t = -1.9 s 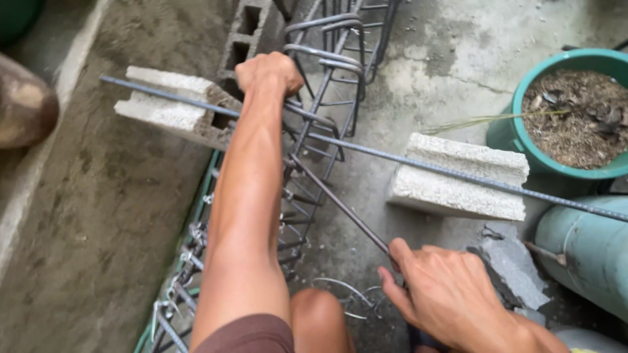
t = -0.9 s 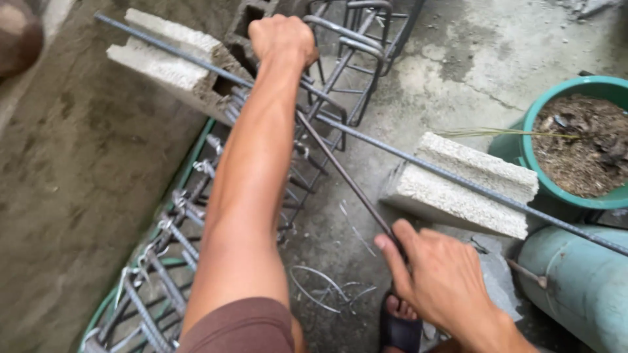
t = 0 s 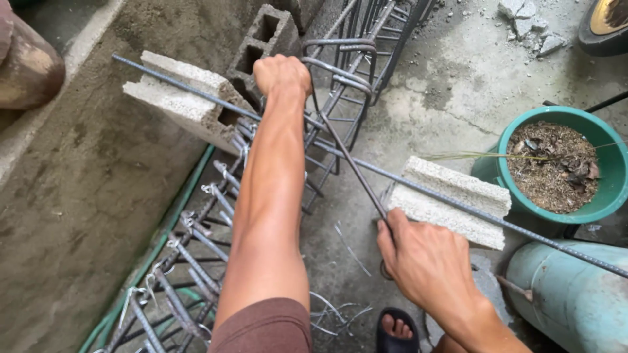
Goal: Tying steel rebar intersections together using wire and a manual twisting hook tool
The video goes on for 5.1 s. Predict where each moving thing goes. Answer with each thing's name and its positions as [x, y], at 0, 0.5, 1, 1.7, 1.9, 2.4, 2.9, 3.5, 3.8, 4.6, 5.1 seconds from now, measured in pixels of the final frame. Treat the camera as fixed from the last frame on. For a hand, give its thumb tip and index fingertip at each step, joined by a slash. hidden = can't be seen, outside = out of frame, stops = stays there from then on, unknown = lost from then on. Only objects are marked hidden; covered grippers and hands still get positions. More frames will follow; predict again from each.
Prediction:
metal twisting hook tool with loop handle: [366, 188] [369, 183] [397, 130] [383, 141] [371, 141] [376, 140] [376, 141] [378, 140] [389, 126] outside [256, 183]
left hand: [299, 82]/[289, 83] [288, 74]/[284, 77] [302, 74]/[299, 88] [291, 74]/[285, 83] [275, 62]/[272, 71] [274, 60]/[272, 72] [272, 62]/[270, 73] [280, 60]/[278, 71] [311, 87]/[291, 72] outside/[286, 348] [266, 218]/[262, 199]
right hand: [384, 224]/[401, 234] [388, 227]/[402, 229] [405, 162]/[414, 170] [392, 172]/[403, 184] [382, 171]/[395, 184] [383, 173]/[395, 183] [386, 172]/[396, 182] [387, 177]/[398, 186] [394, 165]/[404, 178] outside/[431, 336] outside

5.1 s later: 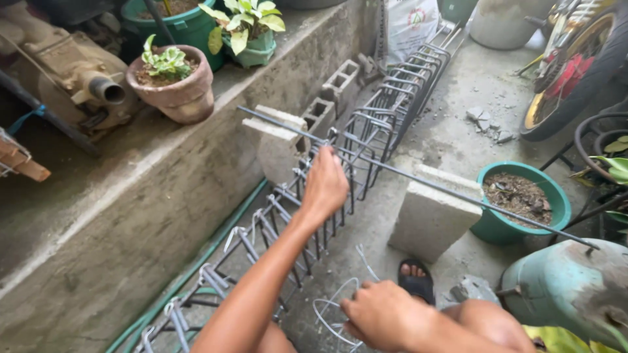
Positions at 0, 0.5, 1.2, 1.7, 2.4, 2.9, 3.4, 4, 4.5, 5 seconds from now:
metal twisting hook tool with loop handle: [332, 140] [366, 128] [340, 102] [365, 138] [357, 111] [316, 95] [358, 135] [328, 108] [364, 135] [347, 118]
left hand: [334, 161]/[331, 153] [363, 143]/[361, 151] [350, 142]/[345, 138] [353, 153]/[356, 160] [358, 132]/[362, 139] [330, 126]/[335, 129] [352, 146]/[352, 154] [341, 135]/[346, 140] [357, 146]/[360, 153] [347, 140]/[355, 143]
right hand: [347, 327]/[354, 320] [328, 311]/[335, 309] [341, 310]/[346, 307] [344, 306]/[352, 305] [339, 323]/[346, 304] [340, 322]/[347, 304] [342, 324]/[350, 303] [341, 324]/[347, 303] [337, 320]/[346, 300] [365, 252]/[379, 248]

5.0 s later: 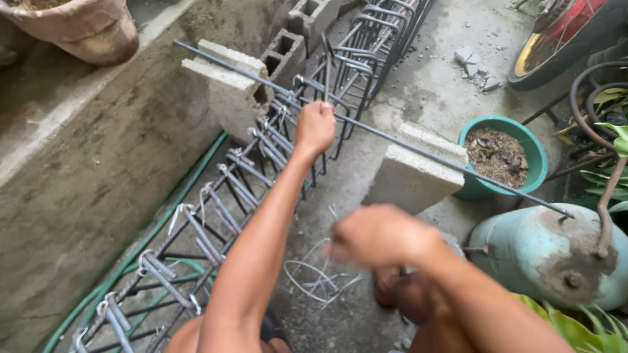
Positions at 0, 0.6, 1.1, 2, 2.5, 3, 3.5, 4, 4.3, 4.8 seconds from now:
metal twisting hook tool with loop handle: [327, 78] [306, 55] [377, 93] [340, 32] [324, 75] [342, 74] [340, 78] [314, 53] [374, 61] [358, 69]
left hand: [325, 108]/[334, 111] [321, 94]/[327, 100] [363, 107]/[364, 117] [337, 76]/[344, 81] [320, 102]/[325, 107] [336, 89]/[336, 102] [327, 91]/[328, 97] [322, 83]/[325, 91] [370, 86]/[364, 94] [349, 83]/[352, 90]
right hand: [339, 257]/[355, 248] [473, 170]/[477, 175] [472, 171]/[476, 169] [470, 171]/[475, 171] [469, 173]/[473, 171] [469, 171]/[474, 169] [470, 170]/[474, 168] [469, 174]/[474, 172] [466, 175]/[471, 171] [465, 172]/[469, 172]

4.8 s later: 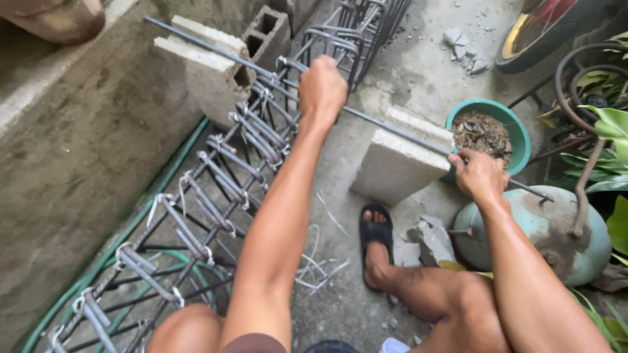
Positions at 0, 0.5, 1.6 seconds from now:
metal twisting hook tool with loop handle: [339, 55] [346, 94] [307, 256]
left hand: [331, 71]/[334, 78] [341, 103]/[341, 107] [247, 234]/[206, 228]
right hand: [453, 157]/[457, 158] [453, 157]/[456, 158] [295, 252]/[284, 245]

